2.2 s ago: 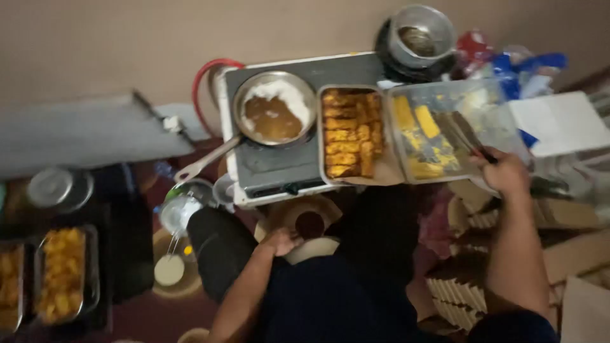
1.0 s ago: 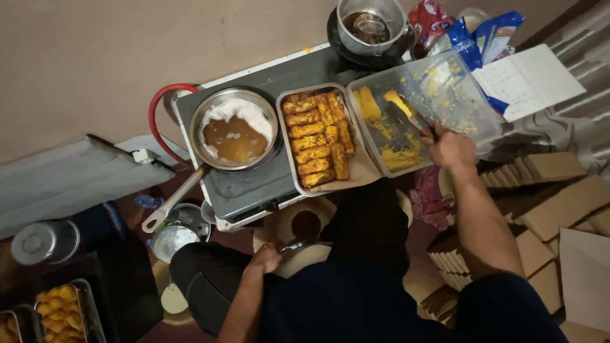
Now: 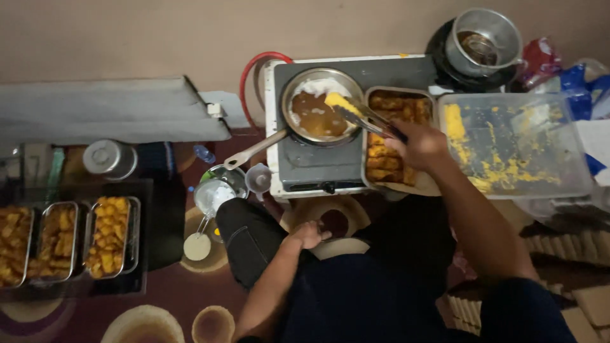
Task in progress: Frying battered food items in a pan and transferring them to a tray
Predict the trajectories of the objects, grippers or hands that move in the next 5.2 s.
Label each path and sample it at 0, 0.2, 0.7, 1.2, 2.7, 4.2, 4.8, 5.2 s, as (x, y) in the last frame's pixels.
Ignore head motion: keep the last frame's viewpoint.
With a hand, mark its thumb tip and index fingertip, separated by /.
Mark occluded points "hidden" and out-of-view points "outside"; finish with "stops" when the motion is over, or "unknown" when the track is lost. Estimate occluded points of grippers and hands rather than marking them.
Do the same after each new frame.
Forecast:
metal tongs with black grips: (372, 119) (356, 116) (350, 111) (352, 103) (459, 154) (496, 164) (480, 178) (485, 166)
yellow battered stick: (342, 104) (330, 106) (326, 102) (324, 111) stops
left hand: (333, 232)/(322, 228) (332, 232)/(322, 225) (333, 231)/(324, 224) (333, 232)/(324, 226) (337, 241)/(321, 237) (336, 237)/(323, 237) (487, 196)/(455, 184) (509, 180)/(471, 178)
right hand: (388, 140)/(395, 121) (366, 135)/(373, 115) (365, 127)/(366, 108) (362, 128)/(368, 106) (473, 161)/(460, 174) (505, 174)/(474, 174) (477, 199)/(457, 195) (485, 200)/(470, 203)

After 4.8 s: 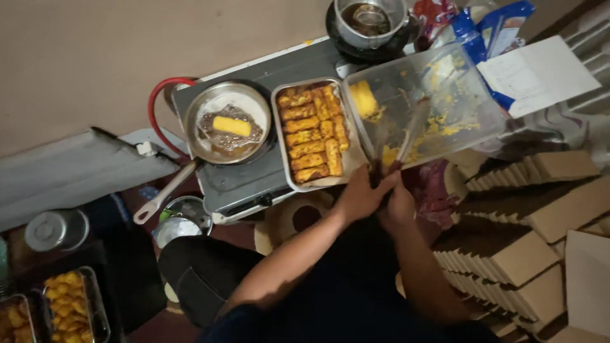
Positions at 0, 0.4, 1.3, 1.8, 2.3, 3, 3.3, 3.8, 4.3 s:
metal tongs with black grips: (394, 152) (398, 137) (368, 144) (379, 144) (389, 145) (396, 148) (403, 148) (402, 149) (407, 148)
small metal mesh strainer: (370, 18) (370, 18) (365, 15) (383, 65) (405, 126) (419, 128) (419, 129) (420, 130) (408, 137)
left hand: (394, 173)/(372, 166) (412, 150)/(387, 154) (363, 184)/(375, 171) (374, 175)/(378, 156) (381, 177)/(382, 158) (385, 185)/(389, 169) (393, 185)/(399, 169) (390, 187)/(397, 171) (399, 185)/(403, 169)
right hand: (400, 172)/(383, 172) (408, 169)/(402, 174) (362, 40)/(369, 40) (465, 91)/(456, 89) (422, 162)/(427, 148) (430, 157)/(432, 158) (431, 159)/(436, 161) (436, 158)/(438, 161) (439, 159)/(442, 163)

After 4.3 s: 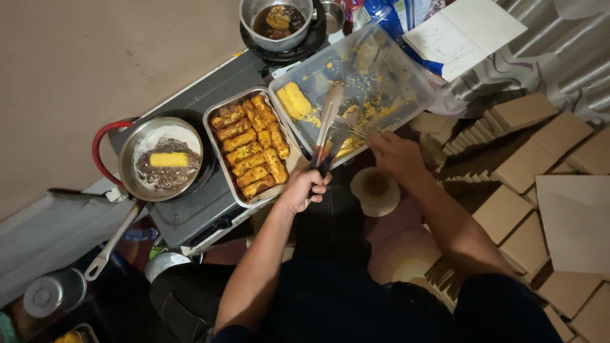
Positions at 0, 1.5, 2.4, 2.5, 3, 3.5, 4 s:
metal tongs with black grips: (326, 141) (325, 141) (331, 138) (329, 138) (333, 137) stops
small metal mesh strainer: (336, 127) (343, 118) (343, 117) (343, 123) (353, 114) (358, 110) (366, 110)
right hand: (369, 142)/(374, 145) (374, 136)/(374, 129) (373, 131)/(355, 112) (373, 133)/(365, 119) (364, 120)/(387, 131) (372, 115)/(375, 113) (372, 120)/(374, 117)

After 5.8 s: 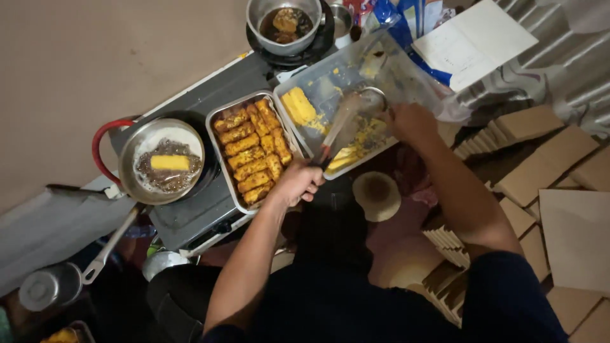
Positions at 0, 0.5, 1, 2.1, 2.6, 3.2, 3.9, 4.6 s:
metal tongs with black grips: (334, 139) (336, 143) (334, 143) (330, 144) (330, 146) (330, 141) (331, 142) (324, 151)
small metal mesh strainer: (371, 101) (356, 118) (371, 102) (365, 104) (373, 111) (369, 104) (372, 112) (420, 85)
left hand: (323, 180)/(328, 167) (322, 182)/(326, 169) (322, 182)/(325, 167) (319, 185)/(321, 168) (318, 183)/(322, 169) (322, 182)/(318, 163) (319, 183)/(317, 163) (327, 177)/(308, 146)
right hand: (384, 112)/(396, 120) (368, 126)/(382, 134) (380, 120)/(389, 124) (375, 116)/(388, 123) (385, 125)/(397, 127) (377, 121)/(389, 124) (382, 124)/(394, 125) (419, 105)/(426, 123)

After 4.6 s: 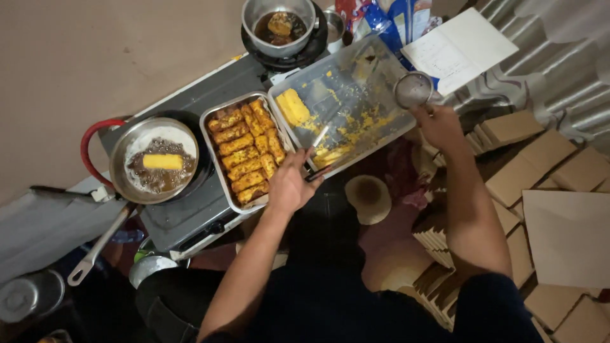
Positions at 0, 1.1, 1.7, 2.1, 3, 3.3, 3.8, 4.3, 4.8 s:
metal tongs with black grips: (322, 152) (324, 134) (332, 140) (330, 141) (321, 139) (322, 143) (321, 141) stops
small metal mesh strainer: (414, 90) (356, 116) (359, 116) (355, 120) (347, 116) (345, 121) (341, 121) (343, 119) (349, 116)
left hand: (326, 177)/(307, 147) (316, 170)/(301, 160) (311, 176)/(305, 165) (312, 177)/(307, 167) (305, 176)/(297, 168) (305, 175)/(297, 165) (309, 177)/(299, 166) (309, 176)/(298, 166) (308, 177)/(293, 165)
right hand: (414, 108)/(419, 126) (362, 130)/(378, 142) (370, 129)/(381, 135) (366, 131)/(376, 136) (356, 132)/(373, 141) (353, 133)/(370, 140) (352, 132)/(365, 137) (354, 126)/(365, 128) (363, 128)/(372, 133)

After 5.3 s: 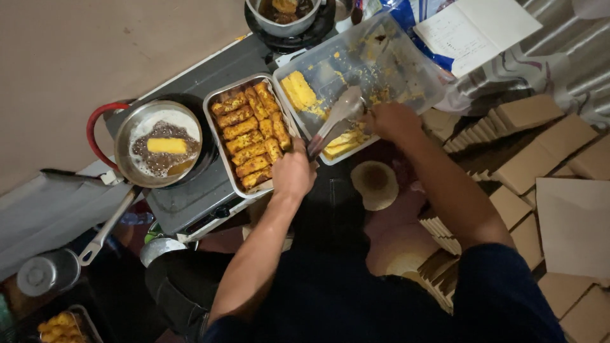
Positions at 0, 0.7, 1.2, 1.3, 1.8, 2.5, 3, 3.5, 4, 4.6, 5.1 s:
metal tongs with black grips: (327, 130) (319, 123) (323, 128) (326, 124) (323, 127) (297, 120) (298, 139) (329, 154) (312, 129) (340, 189) (341, 190)
small metal mesh strainer: (351, 108) (364, 95) (353, 102) (361, 95) (356, 102) (354, 109) (353, 113) (345, 113) stops
left hand: (316, 166)/(303, 155) (311, 159)/(295, 149) (312, 164)/(300, 152) (314, 162)/(301, 151) (311, 164)/(298, 153) (300, 154)/(283, 153) (290, 157)/(292, 161) (325, 191)/(323, 185) (247, 259)/(242, 246) outside/(214, 324) (230, 333)/(222, 315)
right hand: (366, 114)/(377, 120) (375, 109)/(388, 114) (370, 115)/(378, 115) (376, 107)/(386, 112) (377, 108)/(386, 112) (381, 126)/(383, 110) (375, 126)/(379, 115) (333, 173)/(323, 166) (317, 152)/(303, 148) (343, 207)/(330, 216) (342, 201)/(334, 201)

